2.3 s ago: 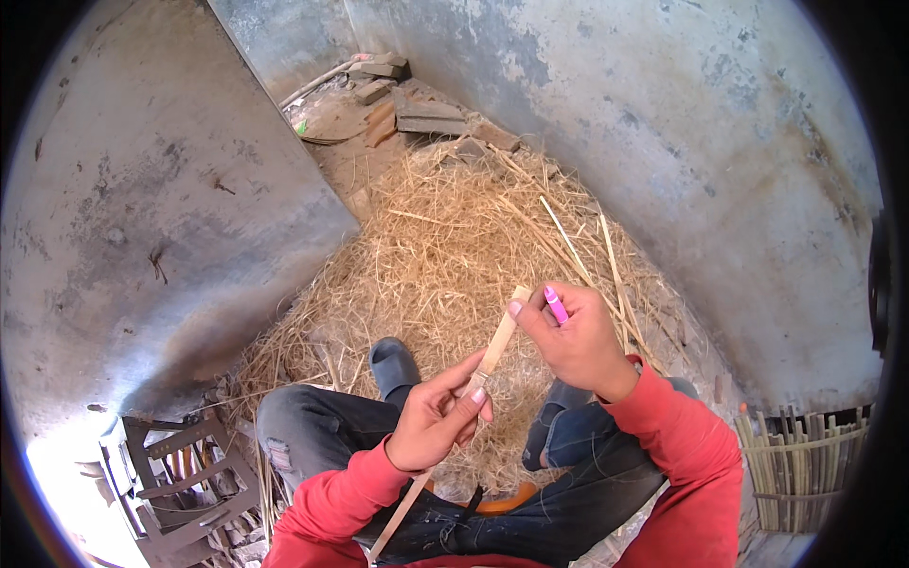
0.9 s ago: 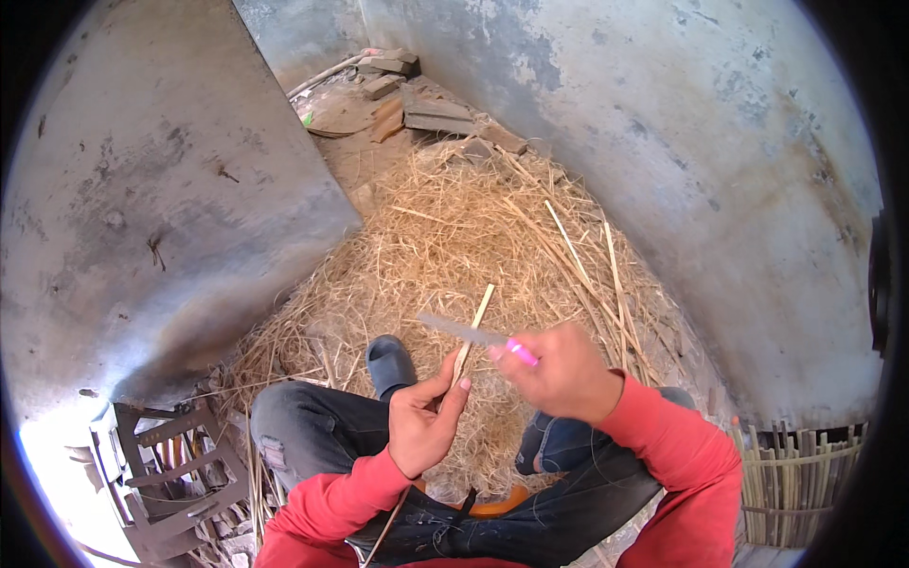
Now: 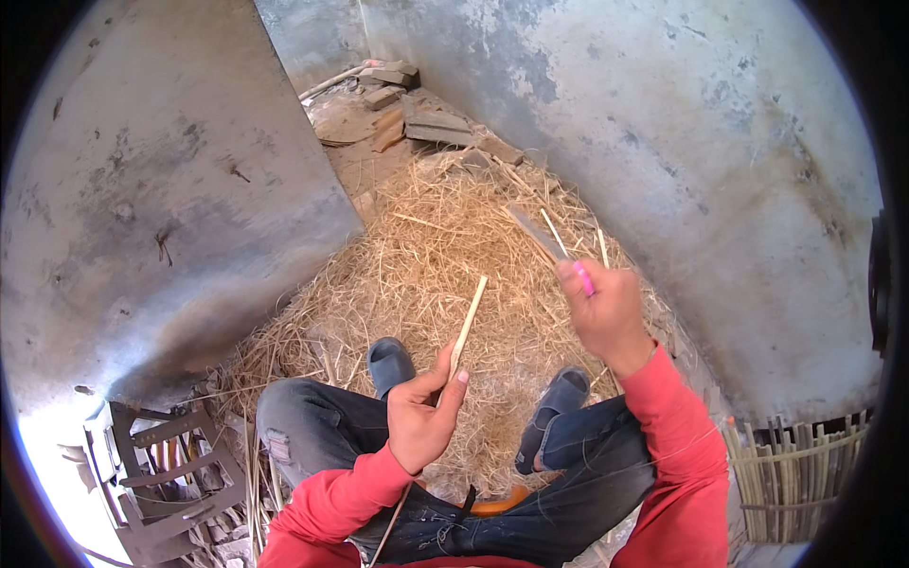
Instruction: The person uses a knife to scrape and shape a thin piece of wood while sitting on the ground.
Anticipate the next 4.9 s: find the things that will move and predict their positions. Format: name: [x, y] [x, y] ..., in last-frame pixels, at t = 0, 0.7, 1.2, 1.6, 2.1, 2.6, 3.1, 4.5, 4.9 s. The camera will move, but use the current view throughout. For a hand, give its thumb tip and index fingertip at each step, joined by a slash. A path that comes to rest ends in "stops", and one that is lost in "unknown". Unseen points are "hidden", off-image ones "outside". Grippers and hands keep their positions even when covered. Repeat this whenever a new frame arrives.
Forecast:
knife with pink handle: [560, 254] [558, 254] [477, 368] [627, 229] [520, 292] [482, 335] [506, 301] [485, 315] [494, 316]
left hand: [463, 378]/[455, 345] [472, 384]/[468, 353] [466, 376]/[474, 365] [473, 382]/[481, 367] [475, 376]/[468, 348] [474, 378]/[466, 345] [465, 371]/[470, 349] [468, 369]/[462, 333] [480, 378]/[469, 339]
right hand: [562, 264]/[578, 296] [560, 258]/[578, 294] [485, 373]/[517, 373] [616, 216]/[629, 249] [530, 294]/[535, 310] [504, 322]/[512, 342] [513, 309]/[516, 323] [489, 327]/[489, 355] [486, 342]/[488, 344]

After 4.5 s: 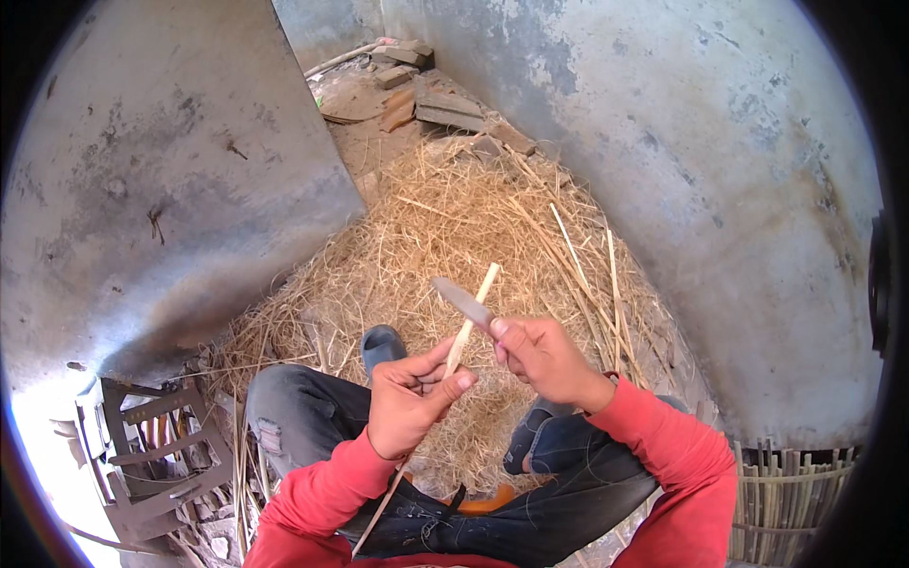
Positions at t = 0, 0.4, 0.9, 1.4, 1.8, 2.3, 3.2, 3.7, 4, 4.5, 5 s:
thin bamboo strip: [445, 381] [454, 388] [444, 377] [459, 384] [459, 381] [457, 383] [458, 389] [445, 380] [465, 392] [456, 391] [456, 386]
knife with pink handle: [487, 321] [497, 324] [519, 305] [490, 339] [520, 303] [504, 314] [484, 346] [530, 290] [534, 286] [494, 333] [490, 334]
left hand: [466, 377]/[462, 338] [478, 385]/[468, 343] [465, 373]/[458, 332] [476, 387]/[479, 356] [471, 382]/[484, 356] [471, 382]/[482, 355] [481, 386]/[478, 354] [471, 373]/[465, 335] [488, 397]/[486, 355] [479, 391]/[477, 358] [478, 389]/[478, 356]
right hand: [491, 334]/[488, 362] [486, 351]/[489, 352] [519, 320]/[528, 337] [507, 340]/[514, 354] [515, 326]/[521, 345] [507, 331]/[516, 357] [490, 364]/[500, 367] [533, 304]/[544, 330] [540, 294]/[549, 326] [504, 341]/[515, 366] [504, 333]/[505, 363]

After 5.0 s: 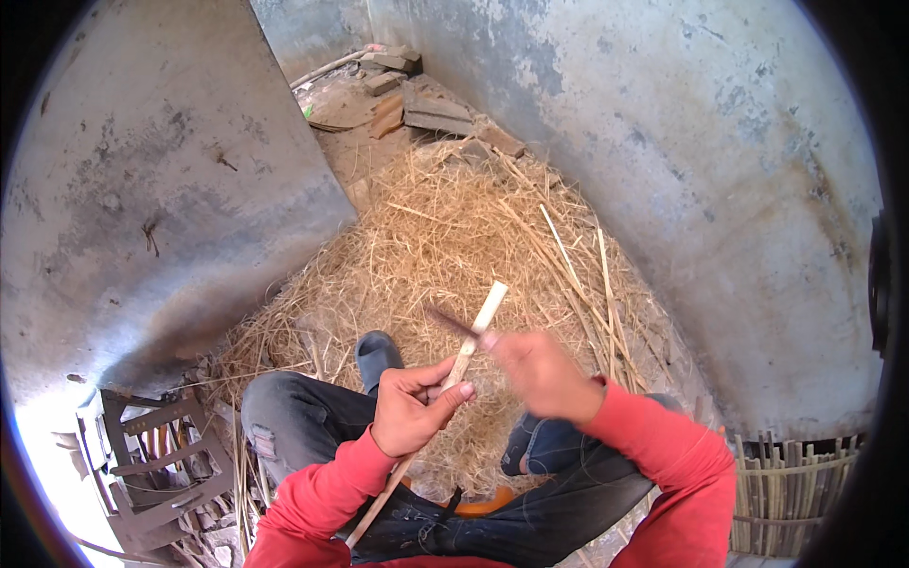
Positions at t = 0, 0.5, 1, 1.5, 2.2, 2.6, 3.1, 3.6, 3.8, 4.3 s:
knife with pink handle: [477, 337] [491, 312] [511, 304] [491, 326] [490, 325] [482, 335] [479, 348] [494, 320] [482, 346] [486, 336]
left hand: [468, 391]/[468, 359] [471, 388]/[466, 356] [461, 376]/[453, 345] [462, 378]/[451, 343] [462, 376]/[459, 343] [470, 388]/[475, 352] [467, 388]/[475, 358] stops
right hand: [491, 335]/[494, 365] [487, 333]/[485, 345] [496, 352]/[510, 351] [489, 367]/[495, 356] [491, 352]/[513, 358] [496, 335]/[505, 356] [489, 349]/[494, 375] [505, 327]/[504, 340] [491, 347]/[491, 362] [490, 342]/[494, 376]

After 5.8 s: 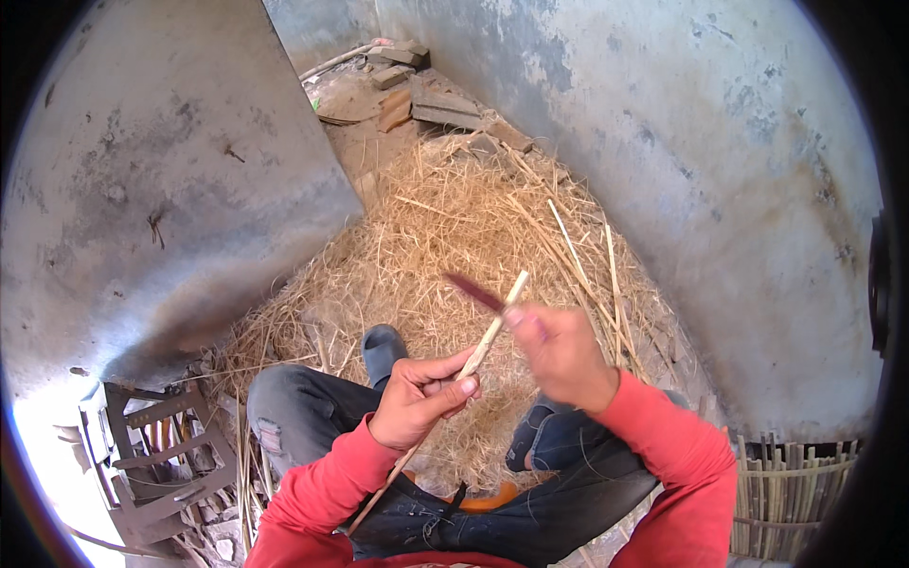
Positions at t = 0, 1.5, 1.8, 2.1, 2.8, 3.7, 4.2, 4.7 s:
knife with pink handle: [503, 308] [537, 279] [484, 328] [509, 287] [565, 234] [586, 221] [528, 280] [527, 291]
right hand: [500, 334]/[510, 353] [546, 294]/[535, 256] [510, 354]/[481, 325] [533, 326]/[502, 297] [573, 278]/[551, 244] [600, 258]/[590, 220] [550, 310]/[538, 270] [545, 316]/[524, 277]

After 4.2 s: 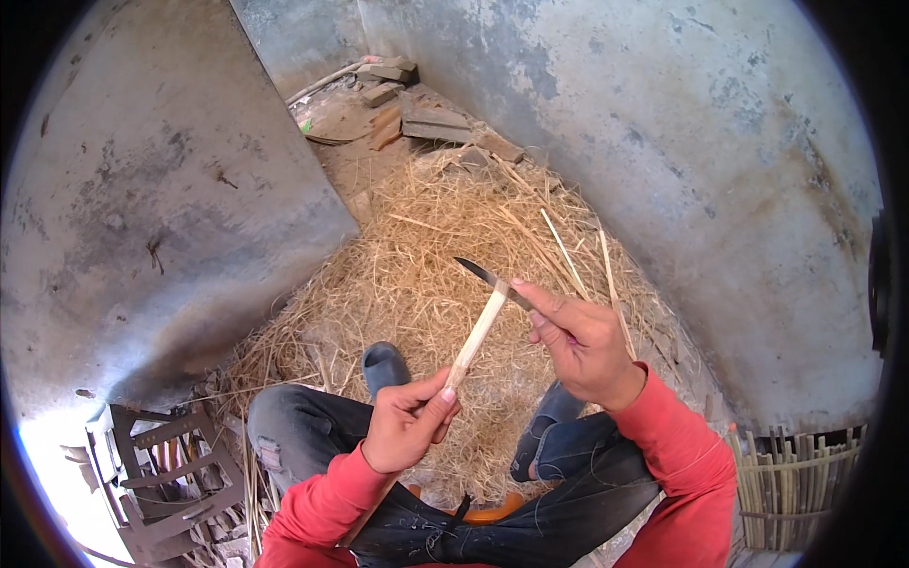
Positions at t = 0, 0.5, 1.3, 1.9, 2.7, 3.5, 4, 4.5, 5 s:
knife with pink handle: [511, 293] [512, 304] [486, 336] [516, 293] [506, 305] [491, 320] [494, 314] [469, 375] [461, 386]
right hand: [536, 321]/[520, 282] [531, 328]/[507, 290] [508, 353]/[479, 323] [533, 311]/[514, 276] [522, 324]/[506, 281] [510, 343]/[487, 306] [514, 333]/[503, 298] [474, 389]/[508, 393] [464, 402]/[503, 397]

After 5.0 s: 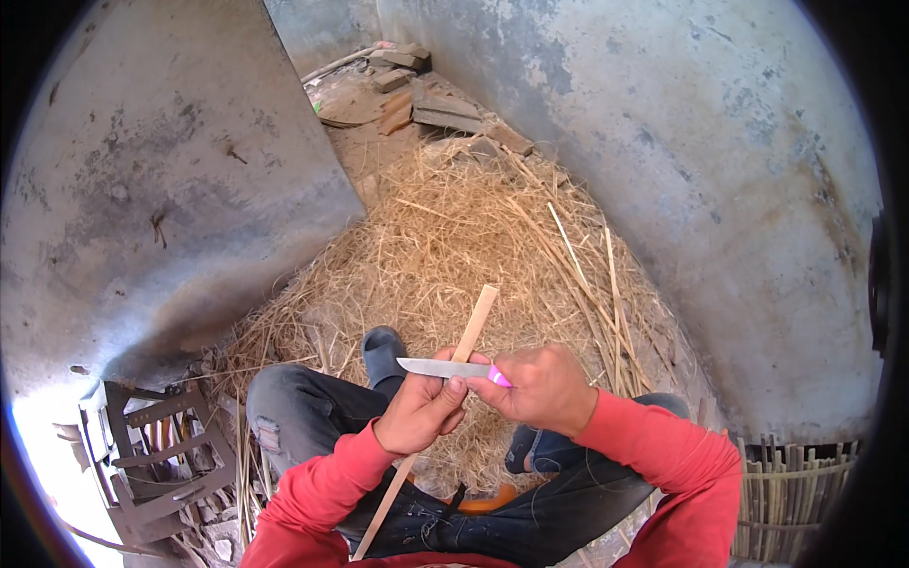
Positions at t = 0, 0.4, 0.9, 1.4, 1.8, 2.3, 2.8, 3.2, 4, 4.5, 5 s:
thin bamboo strip: [443, 392] [459, 402] [440, 400] [438, 403] [441, 397] [424, 404] [440, 408] [453, 406] [477, 376] [487, 385] [468, 373]
knife with pink handle: [469, 371] [566, 259] [473, 379] [514, 323] [480, 359] [498, 282] [570, 230] [531, 281] [523, 307] [641, 201] [533, 305]
left hand: [460, 369]/[485, 359] [462, 379]/[489, 410] [445, 364]/[454, 393] [444, 361]/[449, 399] [451, 366]/[452, 392] [436, 341]/[433, 375] [453, 364]/[444, 400] [463, 368]/[454, 405] [472, 376]/[503, 379] [466, 394]/[498, 404] [453, 376]/[480, 389]
right hand: [471, 387]/[510, 384] [559, 276]/[579, 308] [473, 392]/[516, 386] [511, 339]/[544, 355] [483, 370]/[524, 363] [492, 299]/[538, 311] [560, 245]/[585, 280] [501, 312]/[521, 334] [529, 316]/[553, 337] [634, 213]/[642, 254] [534, 317]/[560, 335]

